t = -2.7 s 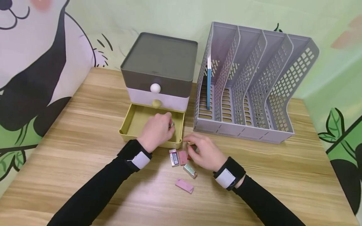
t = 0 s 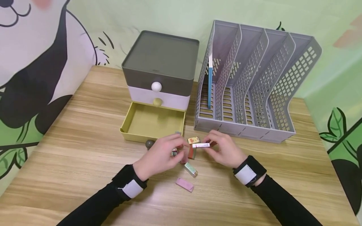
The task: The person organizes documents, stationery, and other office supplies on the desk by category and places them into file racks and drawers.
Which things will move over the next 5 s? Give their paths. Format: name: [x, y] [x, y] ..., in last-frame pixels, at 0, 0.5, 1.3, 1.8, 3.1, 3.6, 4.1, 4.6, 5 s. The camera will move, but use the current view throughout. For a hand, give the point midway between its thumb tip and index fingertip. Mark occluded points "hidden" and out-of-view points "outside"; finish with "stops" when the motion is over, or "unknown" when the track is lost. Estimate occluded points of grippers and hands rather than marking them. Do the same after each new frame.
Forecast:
white eraser with navy and pink sleeve: [201, 145] [197, 144] [195, 141] [174, 124] [172, 135] [173, 135] hidden hidden hidden
left hand: [185, 147] [189, 143] [190, 143] [173, 128] [169, 128] [170, 132] [174, 131] [177, 131] [179, 119]
right hand: [199, 144] [196, 142] [198, 134] [189, 132] [184, 135] [193, 133] [195, 137] stops

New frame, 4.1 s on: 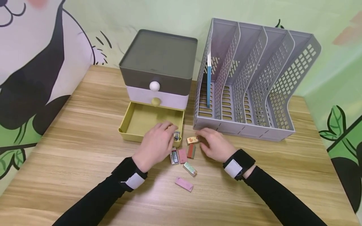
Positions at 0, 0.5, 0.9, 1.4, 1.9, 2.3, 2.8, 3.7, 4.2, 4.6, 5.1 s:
yellow eraser with orange print: [192, 140] [192, 140] [193, 140] [194, 133] [199, 118] [200, 116] [195, 116] [168, 113] [163, 126] [164, 131] [164, 133]
left hand: [173, 130] [175, 130] [178, 119] [183, 108] [189, 112] [193, 114] [192, 114] [169, 113] [163, 126] [162, 130] [162, 133]
right hand: [195, 136] [191, 136] [193, 137] [194, 132] [198, 121] [198, 120] [196, 120] [186, 126] [178, 138] stops

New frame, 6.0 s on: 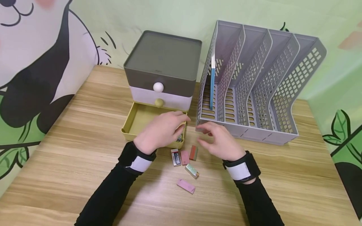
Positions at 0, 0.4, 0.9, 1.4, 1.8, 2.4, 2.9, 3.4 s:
red and grey eraser: [193, 153] [194, 152] [194, 151] [197, 138] [199, 125] [198, 124] [193, 123] [170, 115]
left hand: [184, 123] [185, 126] [187, 133] [186, 122] [188, 117] [193, 121] [189, 118] [169, 113]
right hand: [193, 133] [191, 146] [191, 152] [193, 137] [195, 125] [194, 124] [192, 124] [185, 130]

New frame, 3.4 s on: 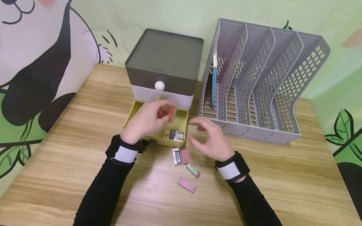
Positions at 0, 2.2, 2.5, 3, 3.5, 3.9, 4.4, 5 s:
red and grey eraser: [171, 114] [162, 133] [162, 134] hidden hidden hidden hidden hidden
pale green eraser: [193, 170] [193, 170] [193, 170] [193, 170] [193, 170] [191, 167] [193, 158] [202, 129]
left hand: [171, 112] [161, 131] [162, 131] [171, 123] [178, 122] [178, 123] [180, 122] [190, 121]

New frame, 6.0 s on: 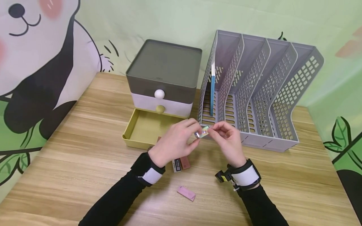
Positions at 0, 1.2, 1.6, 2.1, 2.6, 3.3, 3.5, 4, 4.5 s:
pale green eraser: [202, 132] [165, 122] [150, 128] [153, 135] [154, 138] hidden hidden hidden hidden
short dusty pink eraser: [185, 163] [185, 163] [185, 163] [185, 163] [185, 163] [185, 163] [185, 162] [186, 162] [194, 142]
left hand: [197, 135] [167, 121] [152, 126] [155, 134] [157, 135] [168, 137] [170, 140] [172, 139] [176, 132]
right hand: [206, 129] [185, 134] [174, 143] [174, 143] [174, 144] [185, 154] [183, 160] [184, 162] [192, 145]

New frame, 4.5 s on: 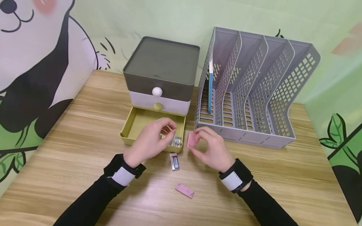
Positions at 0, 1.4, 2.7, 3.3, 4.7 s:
short dusty pink eraser: [192, 140] [187, 129] [153, 121] [144, 128] [146, 137]
left hand: [174, 130] [183, 125] [156, 119] [147, 127] [146, 134]
right hand: [190, 143] [187, 134] [179, 135] [179, 138] [179, 138]

